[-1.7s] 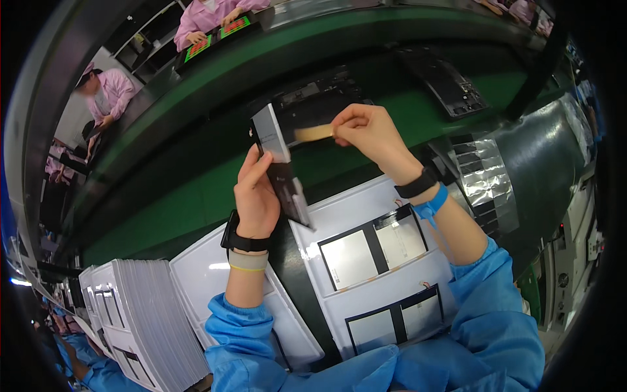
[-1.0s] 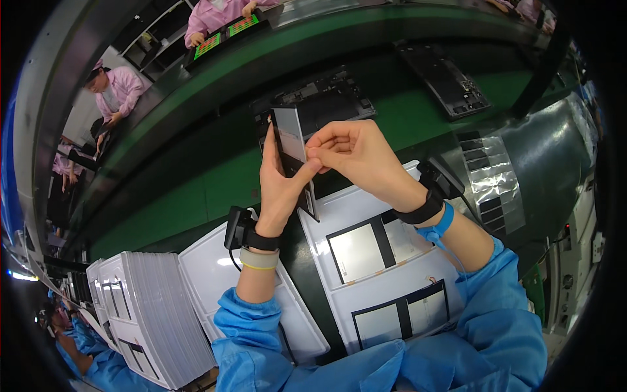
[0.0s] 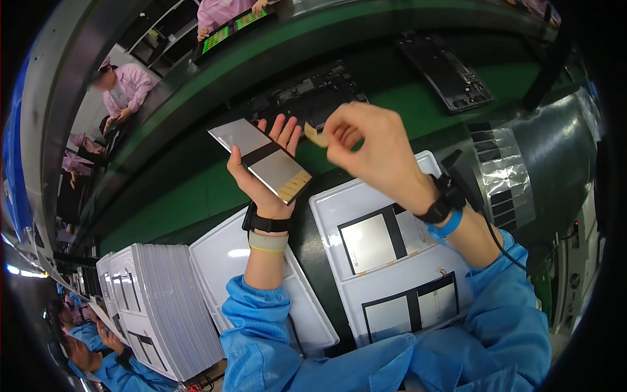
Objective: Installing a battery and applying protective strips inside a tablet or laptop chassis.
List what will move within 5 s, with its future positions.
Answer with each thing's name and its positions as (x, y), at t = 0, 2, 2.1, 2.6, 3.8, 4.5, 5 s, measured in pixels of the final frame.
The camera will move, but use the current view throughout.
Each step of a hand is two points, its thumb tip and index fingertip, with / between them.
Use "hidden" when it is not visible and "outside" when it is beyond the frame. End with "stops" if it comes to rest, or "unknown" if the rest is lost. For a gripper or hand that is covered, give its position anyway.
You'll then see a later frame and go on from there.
black and silver battery: (260, 159) (346, 150) (343, 152) (367, 165) (359, 68) (302, 122) (293, 127)
left hand: (235, 144)/(269, 117) (358, 179)/(325, 108) (357, 182)/(329, 114) (367, 186)/(365, 120) (316, 119)/(313, 121) (276, 160)/(252, 103) (269, 163)/(264, 113)
right hand: (329, 146)/(332, 141) (533, 282)/(535, 280) (552, 270)/(555, 269) (415, 124)/(414, 112) (393, 38)/(388, 34) (322, 89)/(326, 86) (314, 134)/(319, 95)

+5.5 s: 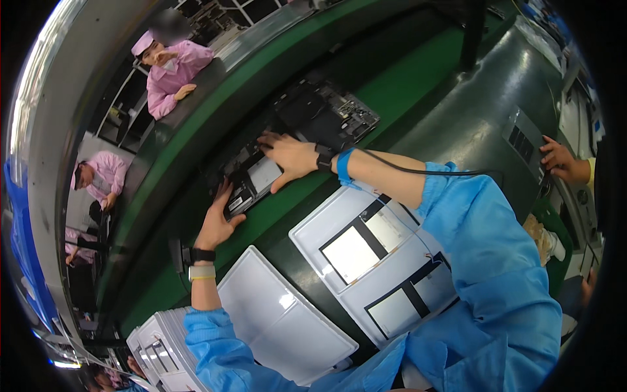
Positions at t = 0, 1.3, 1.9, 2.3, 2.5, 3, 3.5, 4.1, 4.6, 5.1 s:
black and silver battery: (252, 183) (219, 199) stops
black and silver battery: (366, 238) (366, 238) (366, 238) (366, 238) (366, 238) (364, 233) (328, 198) (364, 224) (364, 241) (364, 241)
black tablet chassis: (328, 116) (303, 136) (281, 139) (297, 131) (327, 106) (381, 70) (342, 86) stops
white plastic tray: (282, 314) (282, 314) (282, 314) (282, 314) (282, 314) (282, 314) (282, 314) (282, 314) (277, 320) outside
left hand: (243, 219)/(230, 183) (226, 207)/(210, 187) (240, 243)/(221, 219) (320, 259)/(308, 225) (350, 267)/(334, 227) (363, 261)/(334, 218) (326, 211)/(307, 199) (286, 265)/(273, 248) (249, 350)/(237, 350) outside
right hand: (274, 192)/(262, 147) (302, 118)/(314, 105) (304, 140)/(307, 129) (312, 118)/(310, 117) (347, 88)/(343, 92) (397, 74)/(399, 79) (353, 121)/(351, 129) (391, 194)/(403, 189) (336, 265)/(341, 253) (356, 271)/(340, 264)

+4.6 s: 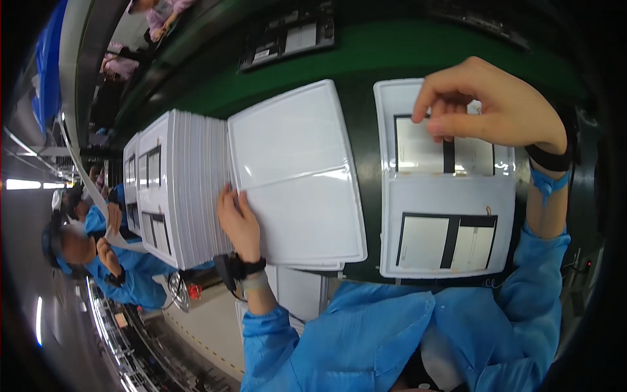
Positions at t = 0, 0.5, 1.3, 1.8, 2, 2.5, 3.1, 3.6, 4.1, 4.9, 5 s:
black and silver battery: hidden (289, 247) (289, 247) (289, 247) (289, 247) (291, 241) (365, 110) (391, 52) (391, 51) (385, 52) (376, 49)
white plastic tray: (297, 176) (180, 316) (274, 337) (264, 339) (272, 335) (272, 335) hidden hidden hidden hidden hidden
tan adhesive backing strips: hidden hidden hidden hidden hidden hidden hidden (434, 27) (422, 40) (394, 71) (393, 73)
left hand: (246, 195)/(234, 190) (135, 269)/(153, 264) (260, 356)/(266, 359) (260, 353)/(262, 355) (230, 333)/(227, 331) (294, 251)/(275, 212) (362, 106)/(337, 87) (393, 44)/(379, 37) (426, 70)/(378, 32) (396, 45)/(377, 26) (379, 39)/(375, 22)
right hand: (431, 131)/(436, 127) (441, 157)/(425, 140) (443, 164)/(424, 155) unknown

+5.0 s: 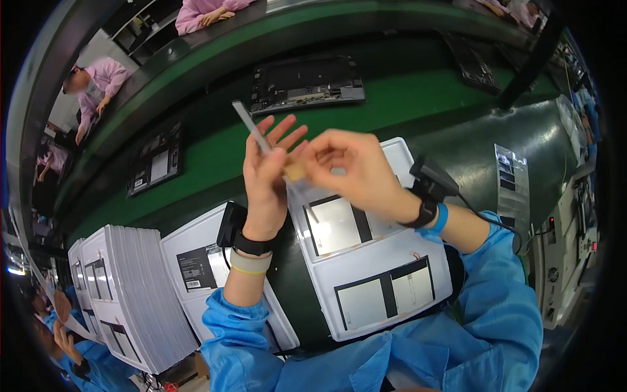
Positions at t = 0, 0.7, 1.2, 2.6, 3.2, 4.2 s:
black and silver battery: (274, 157) (239, 163) (251, 162) (363, 189) (347, 144) (465, 81)
black tablet chassis: (308, 84) (308, 84) (308, 84) (308, 84) (308, 84) (221, 112)
tan adhesive backing strips: (295, 171) (283, 180) (410, 149) hidden hidden hidden
left hand: (277, 143)/(274, 117) (239, 152)/(233, 130) (207, 148)/(281, 108) (388, 217)/(360, 147) (360, 171)/(334, 97) (228, 140)/(217, 126)
right hand: (311, 164)/(307, 154) (303, 204)/(302, 195) (438, 162)/(438, 151) (400, 157)/(398, 144) (373, 93)/(376, 87) (498, 46)/(503, 53)

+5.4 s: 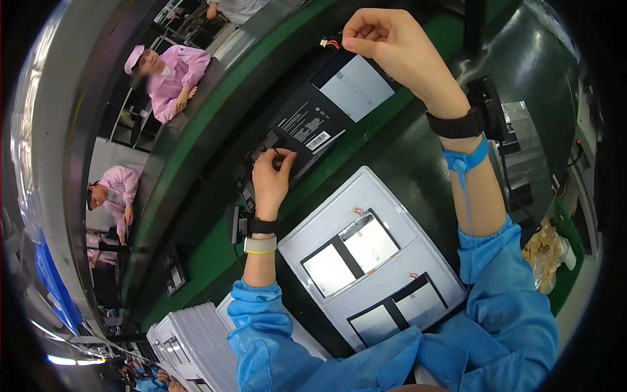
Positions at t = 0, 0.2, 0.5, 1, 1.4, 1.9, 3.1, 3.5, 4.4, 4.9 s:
black and silver battery: (331, 105) (317, 117) (283, 138) (265, 181) (261, 189) (254, 196) (249, 206) (211, 259) stops
black and silver battery: (259, 321) (259, 321) (259, 321) (259, 321) (259, 321) (259, 321) (259, 321) (259, 321) (255, 252) (249, 241)
left hand: (286, 153)/(283, 153) (276, 161)/(280, 160) (271, 184)/(274, 181) (272, 213)/(232, 179) (274, 214)/(238, 179) (268, 216)/(243, 184) (263, 211)/(237, 188) (247, 275)/(234, 259) (258, 229)/(244, 214) (251, 218)/(243, 207)
right hand: (350, 44)/(353, 44) (338, 50)/(339, 50) (305, 75)/(301, 74) (284, 130)/(284, 126) (285, 145)/(284, 135) (300, 180)/(278, 141) (287, 192)/(264, 168) (283, 195)/(262, 170) (274, 215)/(265, 202) (272, 223)/(270, 215)

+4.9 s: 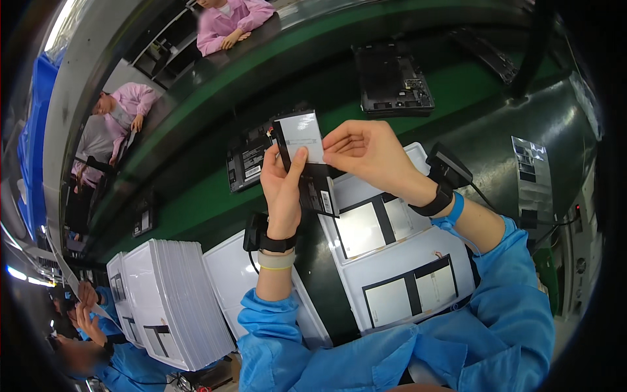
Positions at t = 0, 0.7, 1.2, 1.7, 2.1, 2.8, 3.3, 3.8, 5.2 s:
black and silver battery: (306, 164) (288, 167) (250, 178) (260, 187) (289, 193) (351, 209) (423, 185) (418, 118) (459, 65)
black tablet chassis: (392, 78) (392, 78) (392, 78) (392, 78) (392, 78) (392, 78) (392, 78) (392, 78) (371, 100)
tan adhesive backing strips: hidden (303, 162) (297, 186) (312, 180) (341, 201) (542, 269) hidden hidden hidden
left hand: (302, 150)/(292, 139) (291, 152)/(278, 136) (231, 169)/(256, 133) (232, 175)/(251, 139) (260, 175)/(281, 129) (311, 178)/(367, 150) (416, 210)/(410, 140) (346, 108)/(308, 89) (329, 93)/(313, 95)
right hand: (330, 157)/(328, 150) (322, 191)/(318, 181) (317, 218)/(313, 210) (322, 219)/(318, 207) (345, 224)/(346, 215) (543, 271)/(543, 272) (456, 151)/(456, 137) (451, 74)/(455, 72) (491, 47)/(488, 47)

